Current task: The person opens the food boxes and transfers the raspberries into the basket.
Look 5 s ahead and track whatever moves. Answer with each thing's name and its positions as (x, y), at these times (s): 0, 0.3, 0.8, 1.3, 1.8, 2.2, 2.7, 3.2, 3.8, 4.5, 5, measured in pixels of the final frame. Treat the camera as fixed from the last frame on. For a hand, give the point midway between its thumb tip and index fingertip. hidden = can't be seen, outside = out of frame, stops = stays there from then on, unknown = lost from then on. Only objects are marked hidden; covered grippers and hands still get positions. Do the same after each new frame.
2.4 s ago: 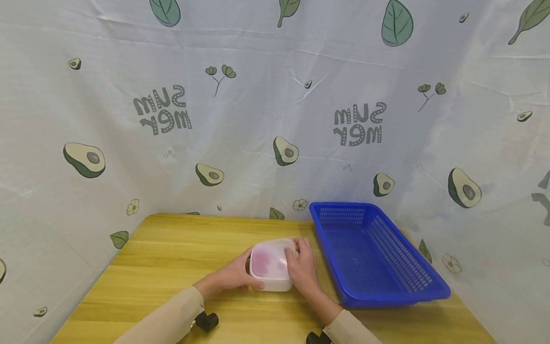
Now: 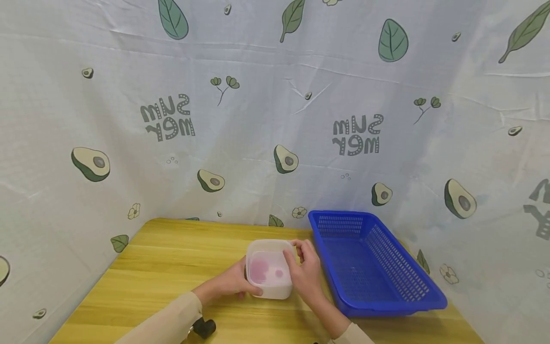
translucent plastic lid: (269, 263) (269, 263) (270, 238) (270, 234) (268, 238) (269, 240) (269, 243) (272, 243) stops
left hand: (271, 277) (271, 278) (270, 276) (266, 278) (266, 278) (266, 278) (266, 278) (266, 278) (262, 271) (262, 272) (259, 275)
right hand: (297, 251) (295, 248) (291, 231) (286, 233) (282, 241) (280, 245) (280, 243) (284, 246) (288, 250) (290, 257) (289, 256)

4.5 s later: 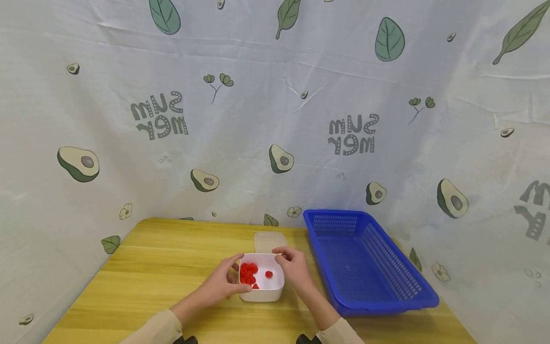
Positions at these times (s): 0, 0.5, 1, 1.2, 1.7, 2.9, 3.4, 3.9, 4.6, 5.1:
right hand: (285, 257) (284, 257) (279, 251) (274, 250) (269, 261) (276, 271) (275, 270) (272, 271) (269, 274) (267, 277)

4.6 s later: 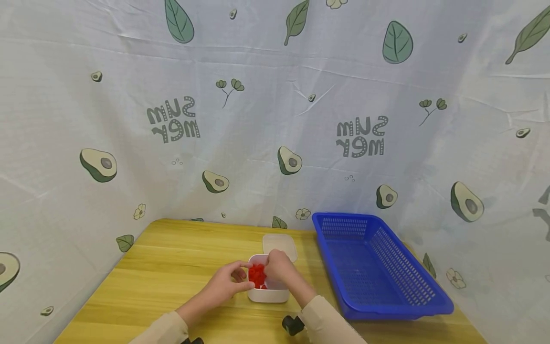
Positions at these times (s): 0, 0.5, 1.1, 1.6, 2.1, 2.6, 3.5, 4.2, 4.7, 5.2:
red raspberry: hidden hidden hidden hidden hidden hidden (275, 257) (304, 240) (322, 234) (338, 233)
right hand: (277, 274) (275, 277) (273, 281) (274, 281) (274, 281) (273, 276) (284, 260) (314, 242) (333, 236) (349, 234)

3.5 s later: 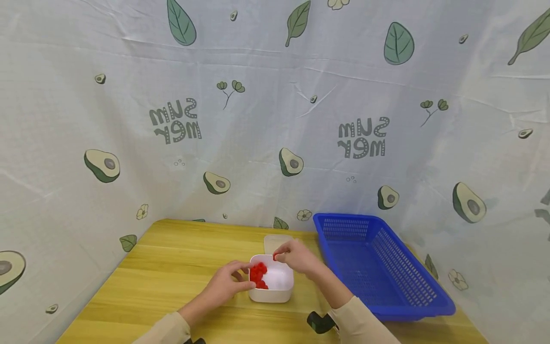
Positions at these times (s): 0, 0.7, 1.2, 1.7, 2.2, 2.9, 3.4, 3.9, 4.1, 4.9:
red raspberry: (275, 257) (304, 240) (323, 235) (339, 234) (348, 238) (360, 252) (370, 260) stops
right hand: (284, 260) (315, 242) (334, 237) (350, 235) (361, 240) (378, 254) (368, 249) (346, 240) (339, 239) (310, 250)

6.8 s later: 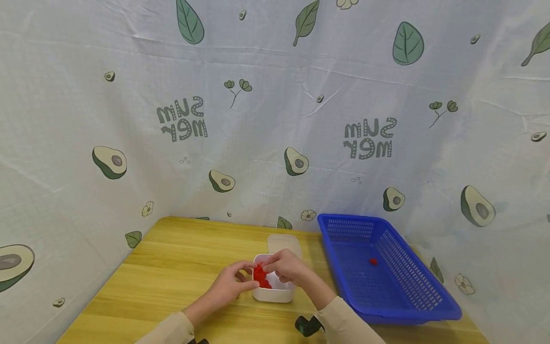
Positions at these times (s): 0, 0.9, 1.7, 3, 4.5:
red raspberry: hidden hidden hidden (265, 270) (292, 243)
right hand: (271, 272) (268, 278) (267, 279) (272, 272) (304, 247)

